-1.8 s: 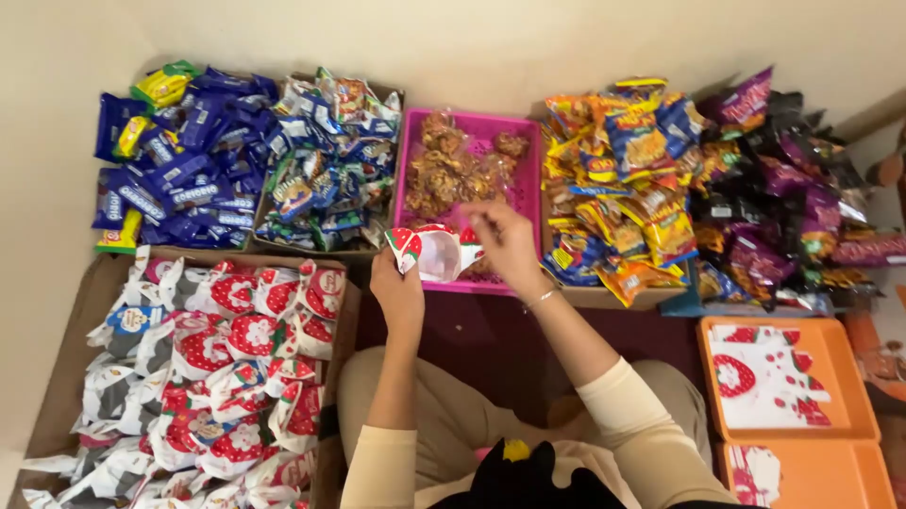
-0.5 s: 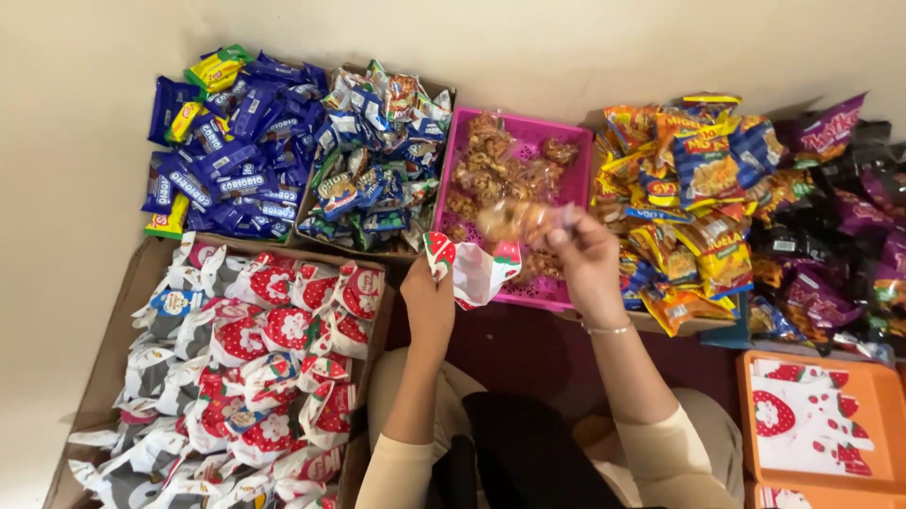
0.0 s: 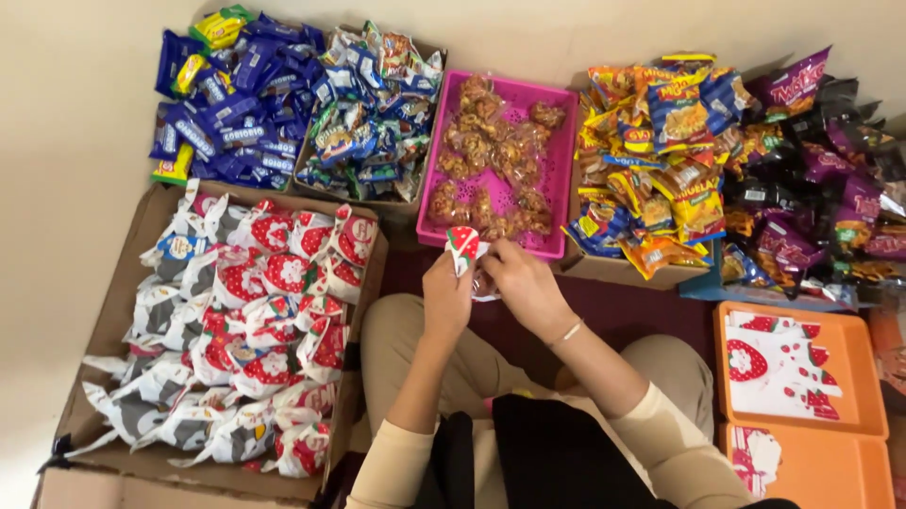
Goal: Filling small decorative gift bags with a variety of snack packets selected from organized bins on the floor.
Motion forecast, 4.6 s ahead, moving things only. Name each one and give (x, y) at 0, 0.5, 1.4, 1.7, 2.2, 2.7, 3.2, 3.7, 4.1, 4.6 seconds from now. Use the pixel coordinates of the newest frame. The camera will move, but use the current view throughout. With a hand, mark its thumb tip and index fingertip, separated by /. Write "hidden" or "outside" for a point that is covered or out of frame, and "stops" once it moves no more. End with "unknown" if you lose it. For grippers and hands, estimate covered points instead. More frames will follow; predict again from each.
white strawberry-print gift bag: (473, 264) (473, 293) (422, 255) (435, 264) (411, 241) (391, 224) (403, 231) (423, 258) (440, 274) (470, 286)
clear-wrapped brown snack: (484, 271) (467, 266) (434, 257) (447, 260) (415, 243) (391, 230) hidden hidden hidden hidden
blue-green Pilus snack packet: hidden hidden hidden hidden (382, 167) (379, 155) (438, 167) (441, 263) (470, 276) (478, 297)
left hand: (470, 257)/(472, 262) (460, 287)/(468, 278) (408, 255)/(412, 242) (414, 258)/(421, 253) (381, 237)/(381, 234) (361, 218)/(366, 225) (377, 223)/(376, 226) (425, 242)/(425, 251) (429, 268)/(433, 276) (457, 275)/(466, 271)
right hand: (498, 269)/(487, 269) (476, 292)/(489, 293) (442, 270)/(449, 251) (463, 275)/(461, 268) (425, 169)/(420, 156) (379, 152)/(379, 148) (445, 163)/(443, 135) (452, 257)/(430, 251) (474, 287)/(463, 268) (490, 293)/(479, 284)

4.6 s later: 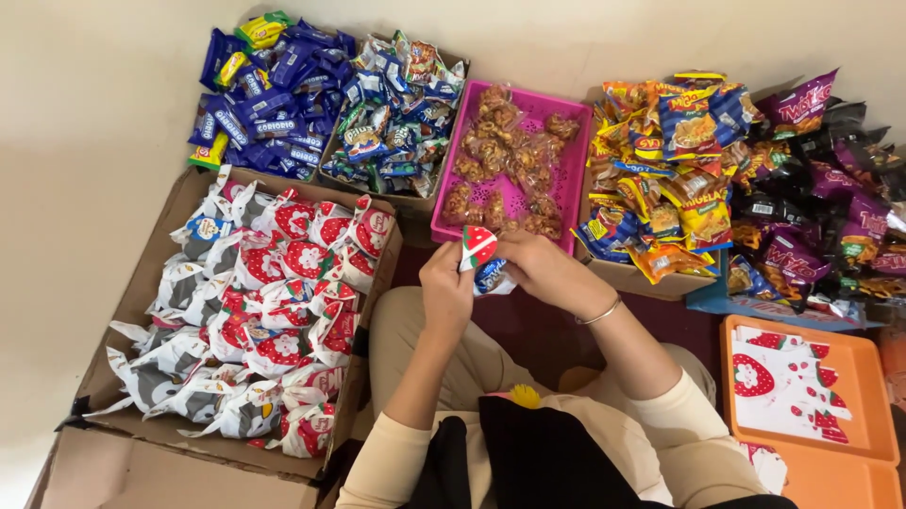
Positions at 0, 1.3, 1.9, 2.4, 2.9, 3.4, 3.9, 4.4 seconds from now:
white strawberry-print gift bag: (484, 263) (371, 220) (270, 217) (256, 229) (277, 216) (369, 215) (487, 254) (532, 266)
blue-green Pilus snack packet: (491, 276) (390, 214) (318, 226) (261, 235) hidden hidden hidden hidden
yellow-green wafer packet: (208, 151) (208, 151) (208, 151) (209, 138) (297, 108) (388, 194) hidden hidden
left hand: (472, 253)/(481, 249) (361, 221)/(368, 213) (241, 217)/(245, 213) (228, 239)/(233, 231) (251, 219)/(259, 215) (354, 197)/(363, 196) (486, 252)/(496, 264) (525, 265)/(529, 270)
right hand: (503, 270)/(493, 261) (381, 223)/(381, 210) (257, 195)/(237, 173) (233, 186)/(213, 155) (332, 105)/(339, 94) (426, 212)/(432, 198) (496, 268)/(492, 256) (522, 319)/(515, 298)

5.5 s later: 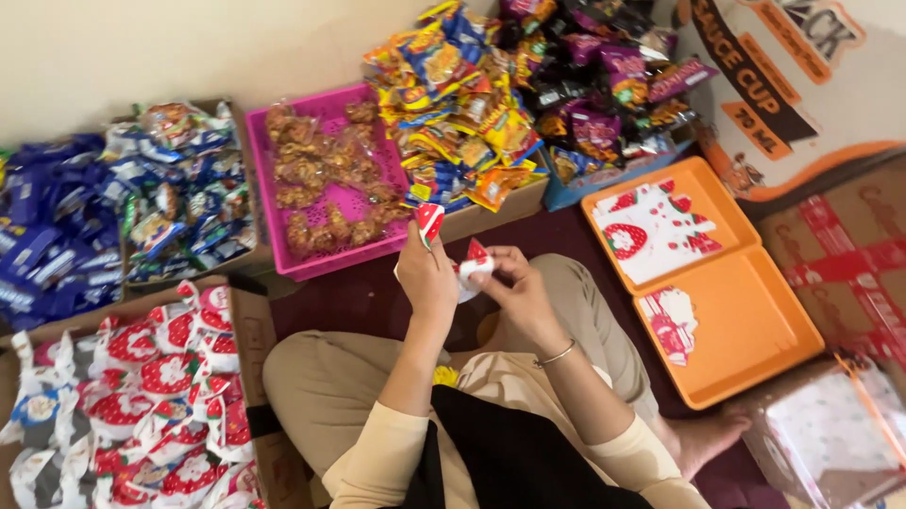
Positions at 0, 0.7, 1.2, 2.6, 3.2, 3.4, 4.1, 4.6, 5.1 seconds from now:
white strawberry-print gift bag: (460, 269) (580, 288) (587, 294) (581, 295) (560, 296) (544, 299) (519, 286) (521, 294) (521, 299)
blue gift tag: hidden hidden (668, 305) (701, 292) (636, 257) (607, 252) (559, 259) (558, 275) (545, 283)
left hand: (433, 231)/(428, 225) (604, 286)/(580, 271) (607, 279)/(590, 277) (597, 274)/(583, 273) (579, 278)/(568, 275) (563, 277)/(552, 274) (517, 272)/(516, 261) (520, 266)/(503, 242) (519, 276)/(510, 261)
right hand: (469, 279)/(474, 271) (622, 264)/(617, 261) (654, 314)/(676, 302) (706, 287)/(717, 285) (612, 250)/(626, 238) (584, 247)/(591, 228) (537, 254)/(526, 224) (535, 275)/(526, 245) (525, 266)/(523, 245)

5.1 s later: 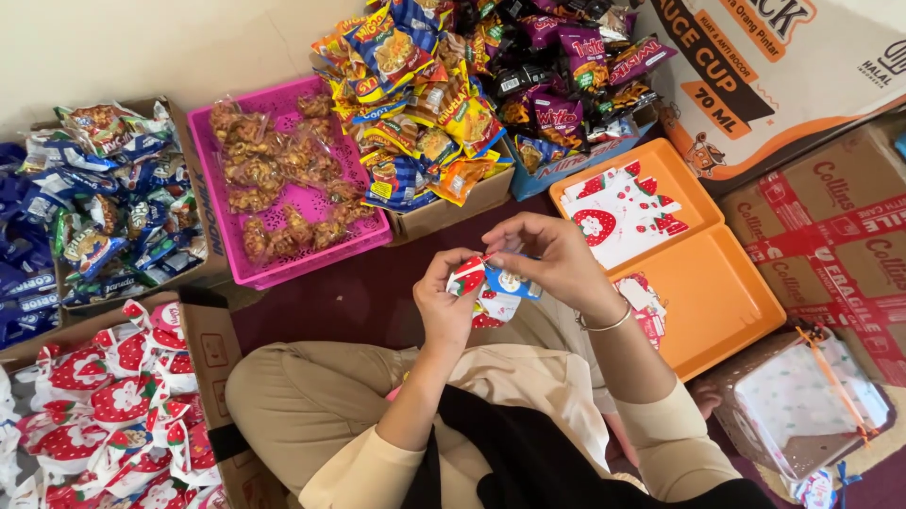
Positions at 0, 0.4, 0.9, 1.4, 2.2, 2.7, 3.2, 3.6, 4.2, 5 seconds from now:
white strawberry-print gift bag: (488, 297) (473, 273) (448, 261) (419, 261) (412, 290) (411, 285) (405, 283) (418, 293) (407, 313) (387, 295)
blue gift tag: (511, 280) (497, 267) (481, 253) (460, 270) (451, 290) (426, 308) (423, 324) (443, 310) (449, 326) (422, 315)
left hand: (486, 273)/(476, 258) (497, 281)/(472, 255) (450, 237)/(450, 225) (413, 223)/(412, 224) (358, 254)/(375, 249) (379, 249)/(387, 230) (370, 246)/(367, 247) (425, 287)/(399, 294) (380, 265)/(382, 270) (349, 246)/(361, 249)
right hand: (490, 264)/(486, 242) (506, 232)/(511, 215) (461, 263)/(456, 230) (452, 293)/(468, 245) (430, 234)/(413, 233) (401, 245)/(409, 245) (394, 310)/(400, 263) (412, 241)/(419, 247) (400, 312)/(387, 280) (425, 317)/(426, 308)

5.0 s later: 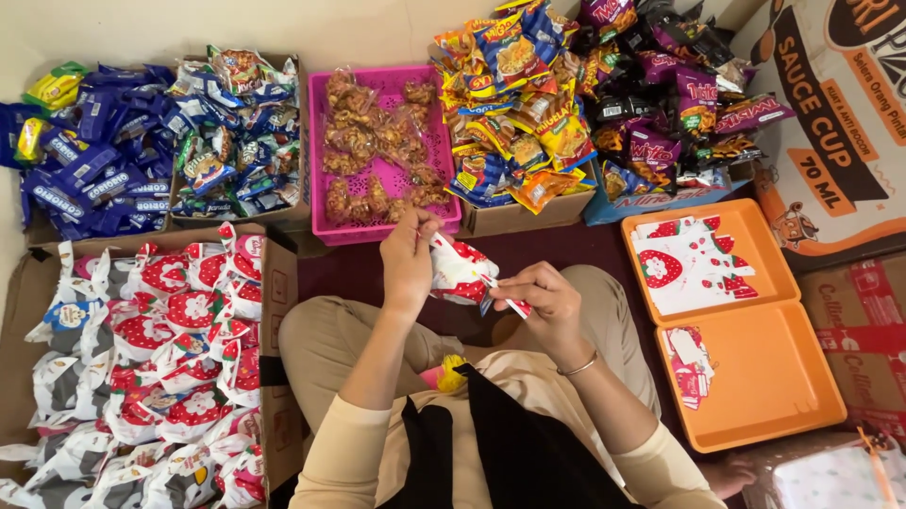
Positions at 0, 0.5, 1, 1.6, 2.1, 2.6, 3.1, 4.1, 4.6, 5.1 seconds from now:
white strawberry-print gift bag: (460, 273) (458, 278) (452, 301) (427, 289) (201, 409) (218, 483) (216, 482) (227, 487) (220, 482) hidden
blue gift tag: (487, 300) (492, 289) (481, 285) (468, 281) hidden hidden hidden hidden hidden hidden
left hand: (435, 220)/(444, 226) (436, 239)/(450, 243) (469, 269)/(464, 262) (425, 255)/(420, 256) (181, 374)/(176, 374) (193, 461)/(192, 463) (207, 454)/(204, 450) (227, 439)/(211, 453) (290, 297)/(283, 300) (435, 318)/(430, 321)
right hand: (492, 301)/(495, 293) (484, 282)/(487, 276) (466, 272)/(473, 270) (451, 281)/(460, 256) (443, 291)/(437, 278) (444, 293)/(439, 284) (457, 289)/(453, 280) (478, 279)/(475, 272) (498, 276)/(496, 269) (661, 276)/(659, 273)

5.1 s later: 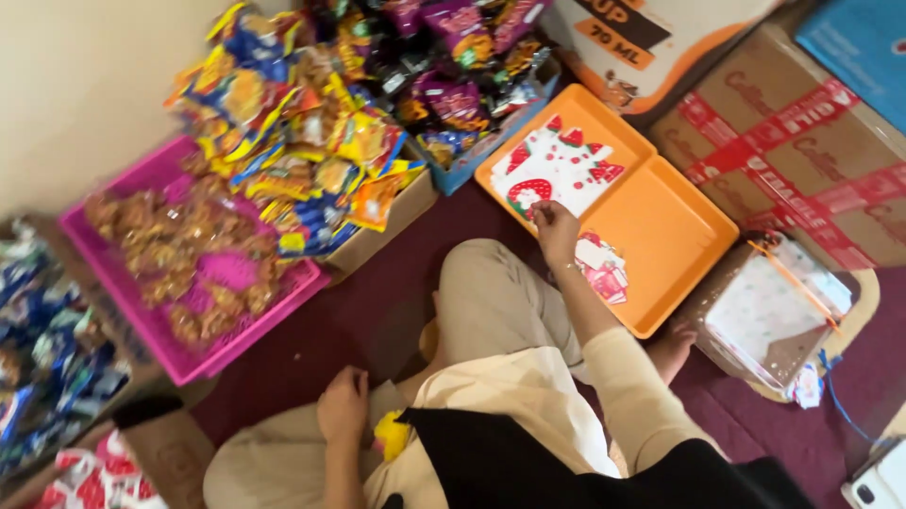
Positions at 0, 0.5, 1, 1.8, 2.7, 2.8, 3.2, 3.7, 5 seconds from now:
second white strawberry-print gift bag: (549, 173) (550, 174) (559, 184) (564, 192) (702, 114) (699, 115) (790, 44) (575, 171) (346, 346)
third white strawberry-print gift bag: hidden hidden (542, 154) (545, 162) (542, 190) (543, 193) (543, 188) (544, 171) (544, 171)
left hand: (364, 375)/(361, 380) (388, 317)/(389, 318) (555, 202)/(546, 188) (571, 194)/(564, 197) (521, 198)/(514, 199) (516, 201)/(510, 202) (534, 199)/(529, 200) (567, 166)/(555, 166) (362, 327)/(310, 281)
right hand: (537, 209)/(533, 207) (542, 208)/(541, 214) (571, 204)/(570, 204) (558, 214)/(568, 175) (730, 117)/(735, 127) (754, 98)/(760, 112) (809, 65)/(796, 71) (555, 213)/(552, 219) (365, 323)/(365, 330)

